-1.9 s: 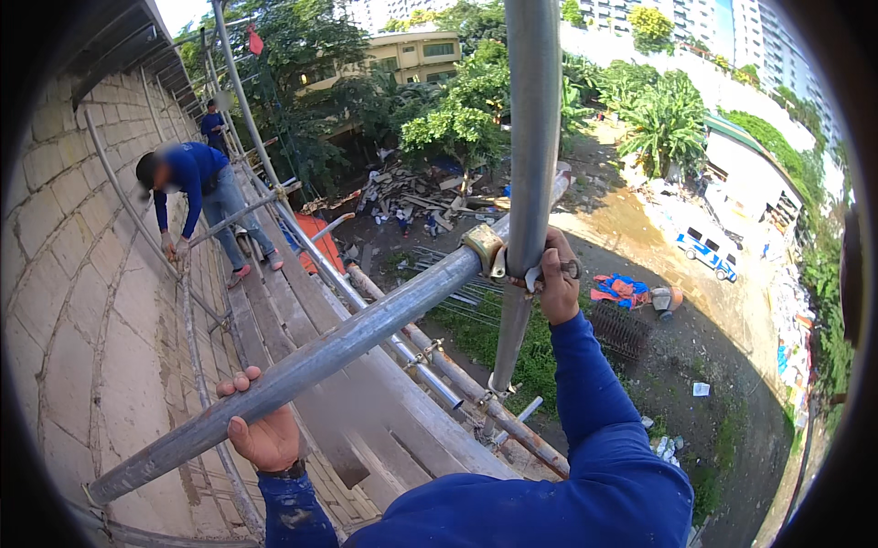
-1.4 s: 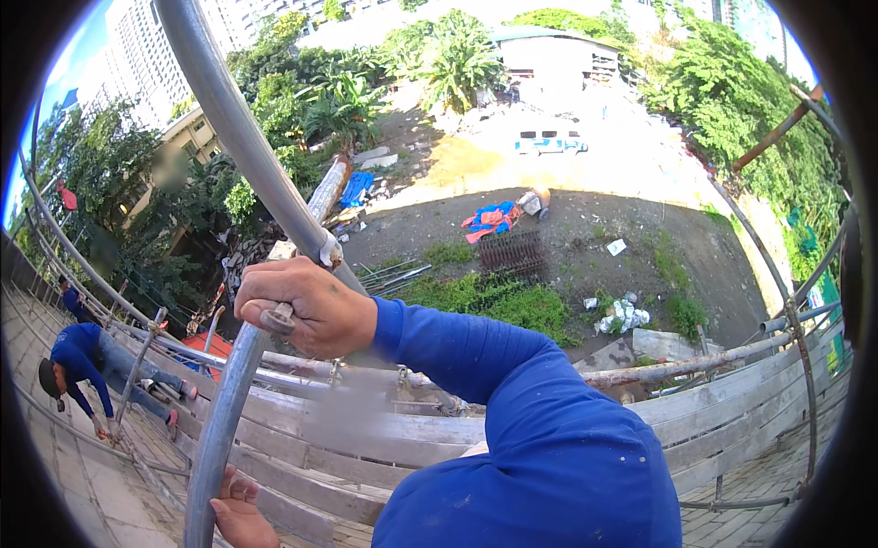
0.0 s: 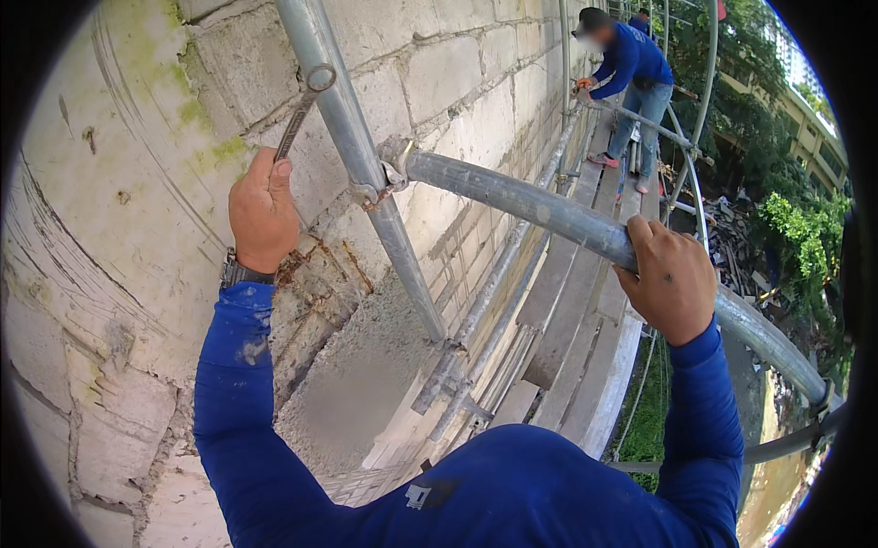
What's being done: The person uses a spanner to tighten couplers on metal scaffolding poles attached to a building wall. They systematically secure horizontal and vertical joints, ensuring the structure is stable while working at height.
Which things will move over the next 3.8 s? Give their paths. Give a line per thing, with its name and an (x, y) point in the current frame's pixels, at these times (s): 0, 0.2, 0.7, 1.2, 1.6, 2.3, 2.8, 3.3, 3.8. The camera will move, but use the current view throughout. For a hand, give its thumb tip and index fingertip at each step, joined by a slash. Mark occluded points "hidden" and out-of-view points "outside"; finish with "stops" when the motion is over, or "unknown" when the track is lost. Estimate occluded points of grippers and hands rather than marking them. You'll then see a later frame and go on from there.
metal combination spanner: (296, 123) (351, 192) (328, 174) (356, 247) (491, 210) (732, 398) hidden hidden hidden
left hand: (309, 176)/(301, 182) (327, 199)/(316, 203) (329, 211)/(318, 215) (339, 262)/(333, 256) (472, 230)/(450, 239) (724, 387)/(739, 360) (744, 363)/(751, 331) stops
right hand: (628, 266)/(643, 245) (628, 271)/(638, 253) (625, 274)/(633, 262) (623, 283)/(628, 275) (617, 276)/(623, 272) (728, 433)/(733, 433) unknown

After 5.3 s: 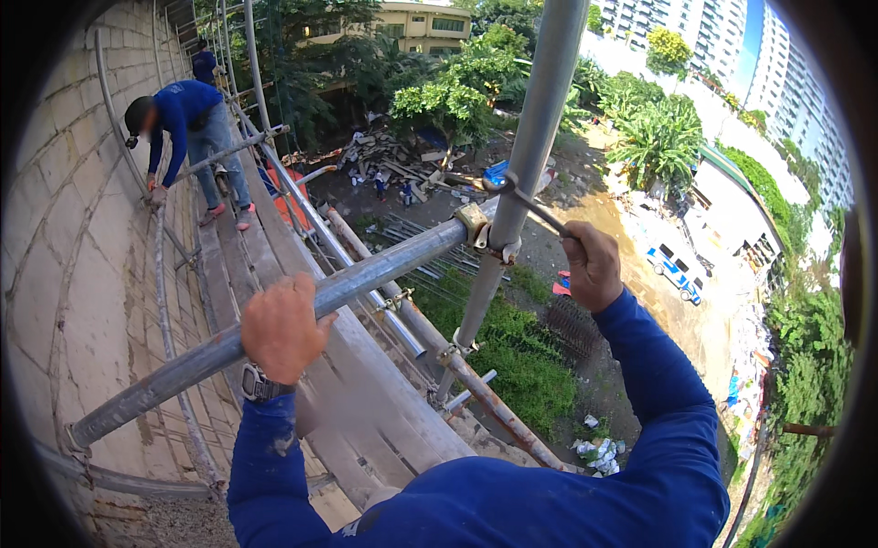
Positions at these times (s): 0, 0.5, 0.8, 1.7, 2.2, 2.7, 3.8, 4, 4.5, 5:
metal combination spanner: (540, 212) (522, 219) (376, 337) hidden hidden (86, 481) (78, 386) (80, 339) (96, 360) (98, 351)
left hand: (327, 316)/(303, 298) (330, 317)/(308, 296) (375, 390)/(372, 358) unknown
right hand: (563, 240)/(565, 232) (543, 259)/(546, 257) (409, 362)/(410, 364) (230, 374)/(216, 346) (229, 363)/(222, 345) (233, 364)/(226, 348) (132, 423)/(99, 405) (129, 430)/(107, 416) (150, 436)/(132, 426) (98, 378)/(106, 378)

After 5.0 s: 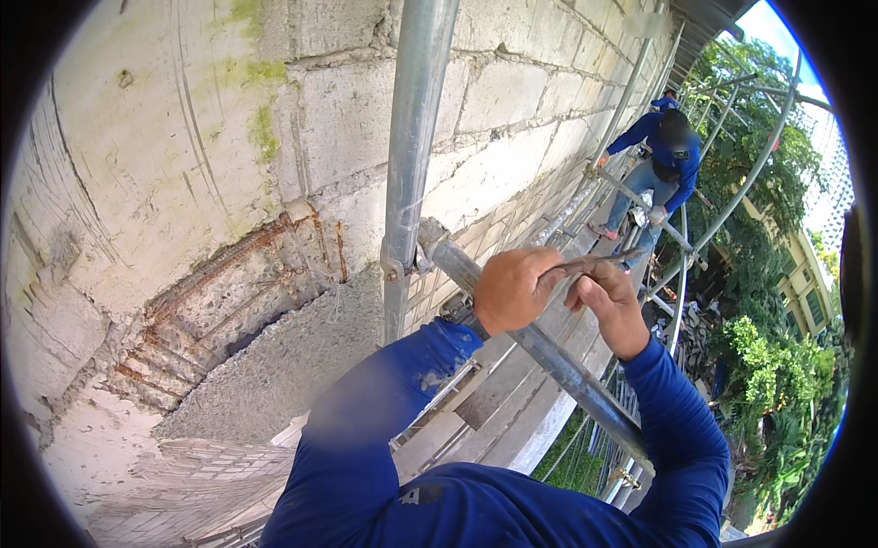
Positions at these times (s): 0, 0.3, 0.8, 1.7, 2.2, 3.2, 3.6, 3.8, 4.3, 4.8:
metal combination spanner: (590, 263) (599, 302) (621, 405) (602, 396) (572, 392) outside outside outside hidden outside
left hand: (559, 272)/(556, 266) (546, 299)/(545, 289) (411, 198)/(380, 160) (515, 339)/(525, 325) (508, 334)/(520, 316) (594, 440)/(622, 418) (586, 542)/(590, 534) outside (642, 473)/(650, 437) (637, 473)/(645, 445)
right hand: (577, 280)/(561, 276) (619, 283)/(592, 292) (602, 393)/(606, 388) (579, 409)/(600, 398) (570, 398)/(594, 394) outside outside outside unknown

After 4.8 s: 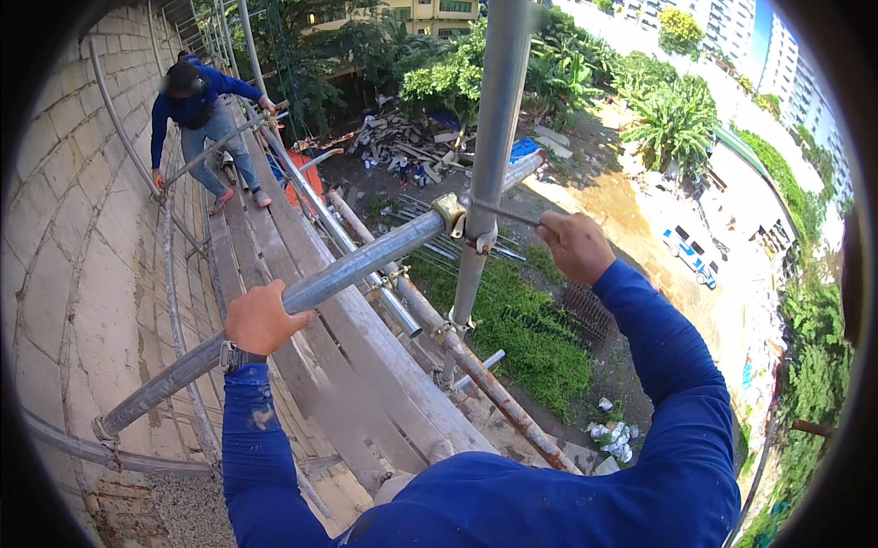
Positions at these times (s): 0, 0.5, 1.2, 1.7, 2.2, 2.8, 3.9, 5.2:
metal combination spanner: (508, 214) (475, 222) (253, 412) (74, 452) (103, 465) (125, 385) (144, 347) (130, 388)
left hand: (303, 318)/(274, 303) (308, 325)/(280, 313) (270, 431)/(282, 418) (86, 477)/(87, 477) (109, 483)/(107, 485) (121, 410)/(121, 414) (148, 375)/(149, 378) (142, 406)/(144, 407)
right hand: (537, 217)/(548, 222) (505, 244)/(519, 249) (294, 444)/(284, 439) (217, 384)/(212, 357) (214, 378)/(209, 356) (224, 381)/(212, 354) (208, 396)/(203, 376) (214, 376)/(206, 361)

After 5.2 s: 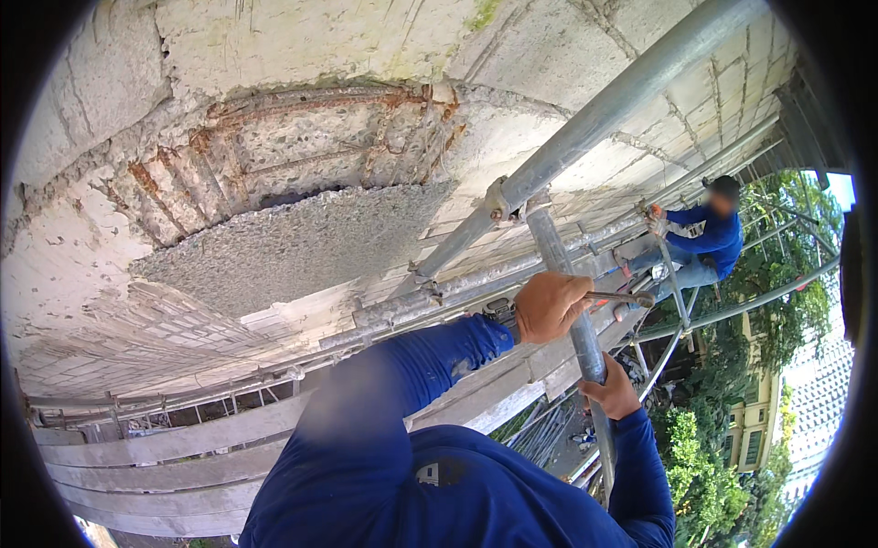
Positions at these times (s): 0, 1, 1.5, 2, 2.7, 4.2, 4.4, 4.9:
metal combination spanner: (612, 297) (540, 304) (608, 225) (518, 253) (598, 188) (555, 226) (537, 253) (516, 239)
left hand: (589, 304)/(581, 297) (537, 329)/(546, 332) (456, 268)/(452, 240) (442, 318)/(442, 308) (579, 372)/(587, 368) (553, 300)/(550, 286) (557, 294)/(552, 289) (536, 290)/(540, 291)
right hand: (581, 387)/(589, 371) (518, 344)/(510, 334) (562, 252)/(557, 259) (555, 280)/(556, 270) (602, 224)/(592, 221) (577, 260)/(563, 256) (561, 287)/(547, 286) (584, 298)/(583, 271)

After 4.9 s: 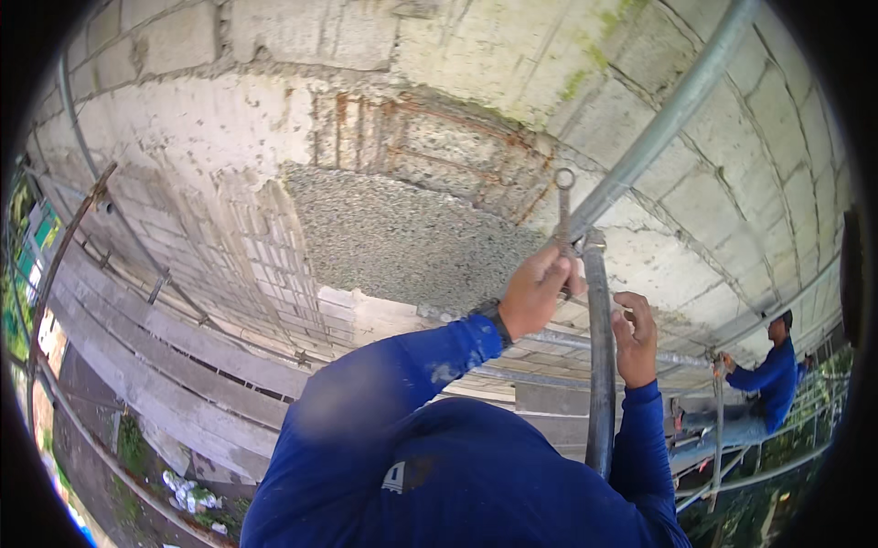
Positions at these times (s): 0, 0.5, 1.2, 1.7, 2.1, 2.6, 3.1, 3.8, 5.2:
metal combination spanner: (564, 219) (502, 275) (529, 243) (579, 191) (561, 232) (552, 232) (525, 272) (635, 320) (664, 241)
left hand: (569, 261)/(576, 280) (495, 289)/(497, 302) (509, 255)/(506, 264) (558, 215)/(559, 214) (544, 232)/(541, 231) (533, 235)/(531, 231) (515, 286)/(514, 301) (641, 335)/(638, 344) (577, 389)/(597, 375)
right hand: (616, 323)/(621, 305) (592, 400)/(592, 392) (591, 404)/(597, 398) (591, 409)/(600, 405) (589, 405)/(599, 398) (586, 403)/(594, 399) (586, 399)/(597, 395) (635, 374)/(646, 368) (707, 222)/(694, 218)

